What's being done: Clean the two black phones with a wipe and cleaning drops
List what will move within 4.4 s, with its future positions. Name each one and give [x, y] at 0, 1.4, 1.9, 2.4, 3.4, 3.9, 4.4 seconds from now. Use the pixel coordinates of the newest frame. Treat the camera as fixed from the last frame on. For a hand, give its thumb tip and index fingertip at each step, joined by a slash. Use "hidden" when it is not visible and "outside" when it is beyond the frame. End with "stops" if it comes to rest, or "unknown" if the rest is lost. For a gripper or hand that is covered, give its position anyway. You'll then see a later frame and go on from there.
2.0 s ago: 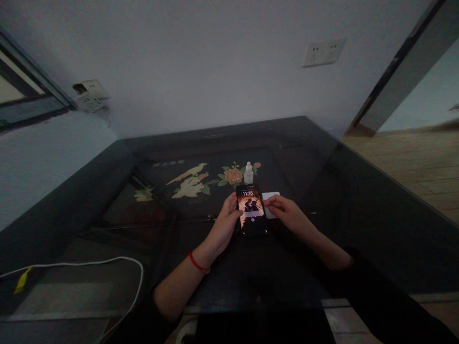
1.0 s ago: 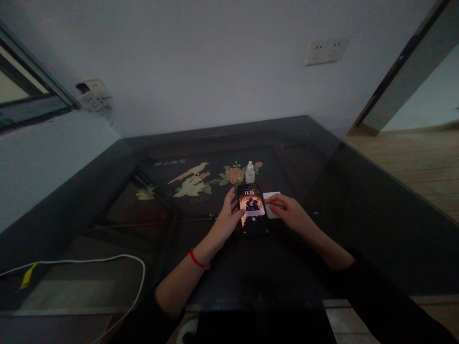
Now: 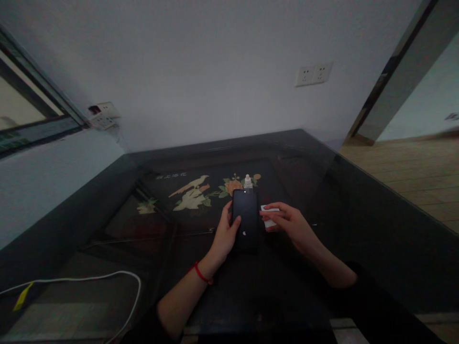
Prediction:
black smartphone: [245, 219] [250, 226] [249, 228] [252, 231] [253, 253] [247, 257] [245, 258]
black phone case with charm: [245, 221] [248, 228] [247, 230] [251, 233] [252, 254] [246, 258] [244, 259]
left hand: [239, 214]/[234, 201] [240, 218]/[243, 215] [238, 216]/[240, 223] [241, 216]/[240, 227] [249, 232]/[251, 239] [251, 240]/[253, 241] [248, 241]/[247, 244]
right hand: [266, 214]/[264, 209] [270, 230]/[256, 217] [270, 231]/[255, 216] [275, 222]/[261, 205] [276, 240]/[257, 225] [276, 251]/[255, 234] [275, 253]/[253, 238]

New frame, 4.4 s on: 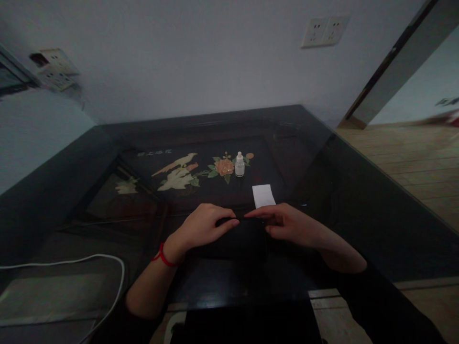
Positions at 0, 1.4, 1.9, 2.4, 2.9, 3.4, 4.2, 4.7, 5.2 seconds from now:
black smartphone: [233, 239] [229, 203] [229, 208] [232, 208] [240, 206] [244, 206] [238, 211] [238, 214] [242, 204]
black phone case with charm: [232, 240] [227, 206] [224, 196] [220, 198] [215, 195] [215, 199] [213, 208] [213, 210] [218, 211]
left hand: [238, 222]/[236, 224] [215, 184]/[244, 191] [227, 195]/[232, 178] [215, 191]/[224, 175] [219, 191]/[210, 173] [214, 191]/[210, 175] [214, 200]/[203, 182] [214, 202]/[205, 180] [236, 170]/[231, 162]
right hand: [264, 234]/[242, 220] [245, 181]/[241, 165] [231, 188]/[234, 172] [237, 189]/[244, 176] [246, 181]/[255, 166] [235, 175]/[239, 163] [228, 183]/[235, 173] [225, 184]/[233, 177] [241, 156]/[244, 151]

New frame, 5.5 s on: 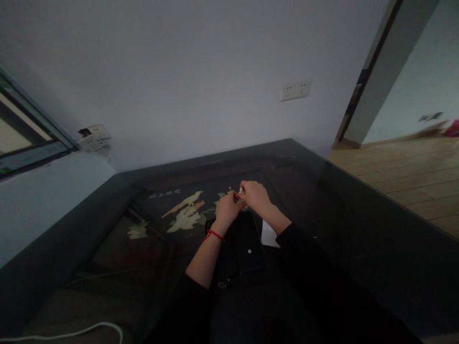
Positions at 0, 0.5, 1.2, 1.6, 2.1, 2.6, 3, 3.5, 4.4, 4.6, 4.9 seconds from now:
white dropper cap: [242, 190] [241, 192] [242, 191] [242, 191] [242, 190] [272, 196] [273, 216] [265, 190] [243, 191] stops
right hand: [238, 194]/[241, 192] [239, 193]/[239, 191] [240, 193]/[237, 188] [241, 192]/[240, 190] [240, 189]/[241, 188] [270, 195]/[269, 192] [272, 211]/[271, 213] [266, 187]/[264, 187] [242, 192]/[240, 190] [242, 192]/[242, 192] [240, 192]/[243, 192]

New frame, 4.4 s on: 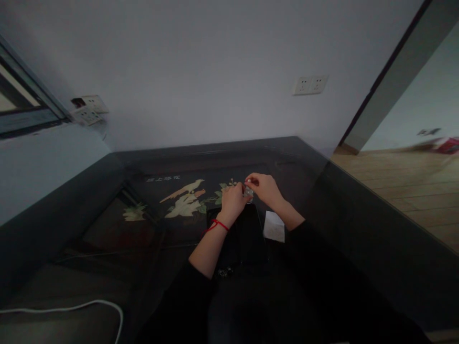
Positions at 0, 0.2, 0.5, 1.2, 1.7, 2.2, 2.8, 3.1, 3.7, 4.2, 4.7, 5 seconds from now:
black phone case with charm: [229, 244] [229, 244] [229, 244] [229, 244] [229, 244] [224, 237] [220, 228] [219, 221] [236, 227] [241, 233] [242, 235] [247, 238]
white wipe: [274, 226] [274, 226] [274, 226] [274, 226] [274, 226] [275, 227] [271, 224] [270, 224] [273, 212] [275, 210] [282, 209] [282, 209]
left hand: [251, 196]/[244, 192] [251, 196]/[244, 192] [251, 196]/[244, 192] [251, 196]/[245, 192] [246, 192]/[240, 182] [210, 225]/[202, 230] [208, 218]/[209, 213] [208, 216]/[207, 204] [227, 223]/[223, 211] [234, 229]/[231, 214] [235, 233]/[231, 212] [243, 243]/[236, 212]
right hand: [247, 183]/[245, 182] [247, 184]/[247, 184] [245, 184]/[248, 184] [246, 183]/[248, 181] [278, 213]/[280, 211] [277, 222]/[284, 220] [272, 224]/[273, 215] [271, 227]/[263, 212] [274, 213]/[269, 205] [279, 209]/[274, 206] [280, 204]/[276, 197] [277, 206]/[281, 191]

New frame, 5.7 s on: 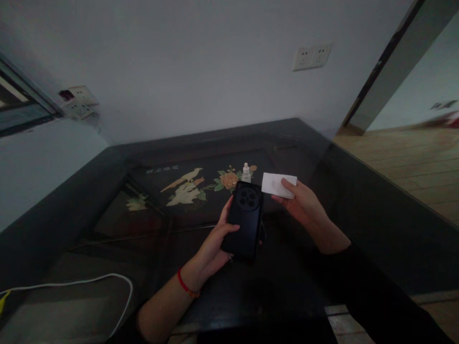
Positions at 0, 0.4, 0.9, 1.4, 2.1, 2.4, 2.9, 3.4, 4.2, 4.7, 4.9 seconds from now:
black phone case with charm: [243, 220] [247, 222] [247, 226] [246, 228] [244, 225] [240, 227] [241, 228] [243, 223] [239, 218] [235, 215] [232, 212]
white wipe: [278, 185] [277, 183] [259, 189] [255, 193] [253, 196] [252, 203] [250, 211] [240, 225] [242, 216] [241, 218] [236, 237]
left hand: [241, 226]/[233, 197] [244, 231]/[237, 199] [246, 230]/[239, 201] [235, 213]/[241, 199] [231, 211]/[238, 199] [230, 209]/[240, 200] [228, 208]/[242, 201] [223, 204]/[237, 198] [218, 202]/[233, 195] [215, 201]/[229, 192] [213, 199]/[227, 191]
right hand: [280, 178]/[277, 177] [277, 187]/[268, 175] [265, 200]/[251, 183] [263, 206]/[247, 188] [260, 208]/[244, 194] [259, 214]/[244, 202] [255, 222]/[240, 210] [245, 237]/[232, 223] [247, 230]/[233, 217] [247, 230]/[232, 217] [244, 248]/[228, 237]

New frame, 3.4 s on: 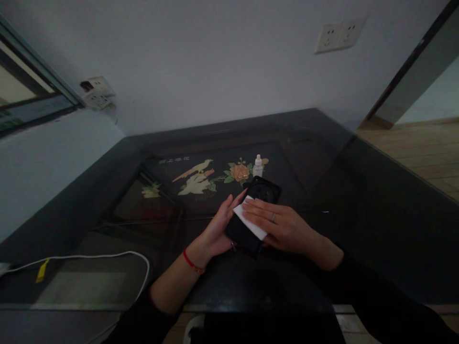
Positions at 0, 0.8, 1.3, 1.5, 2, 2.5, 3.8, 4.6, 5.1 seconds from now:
black phone case with charm: [253, 215] [249, 210] [245, 207] [242, 204] [239, 201] [240, 203] [246, 210] [244, 205] [243, 205]
white wipe: [251, 217] [253, 208] [252, 209] [247, 228] [251, 223] [260, 211] [275, 192] [261, 219] [258, 220]
left hand: [234, 196]/[248, 190] [229, 193]/[244, 187] [226, 191]/[240, 184] [224, 190]/[238, 183] [226, 188]/[234, 178] [230, 191]/[236, 181] [236, 194]/[242, 184] [232, 192]/[238, 183] [232, 193]/[238, 183]
right hand: [256, 228]/[243, 214] [257, 222]/[244, 208] [257, 222]/[243, 209] [254, 239]/[238, 227] [256, 234]/[241, 224] [265, 219]/[252, 212] [280, 194]/[269, 187] [261, 225]/[257, 222] [259, 222]/[254, 223]

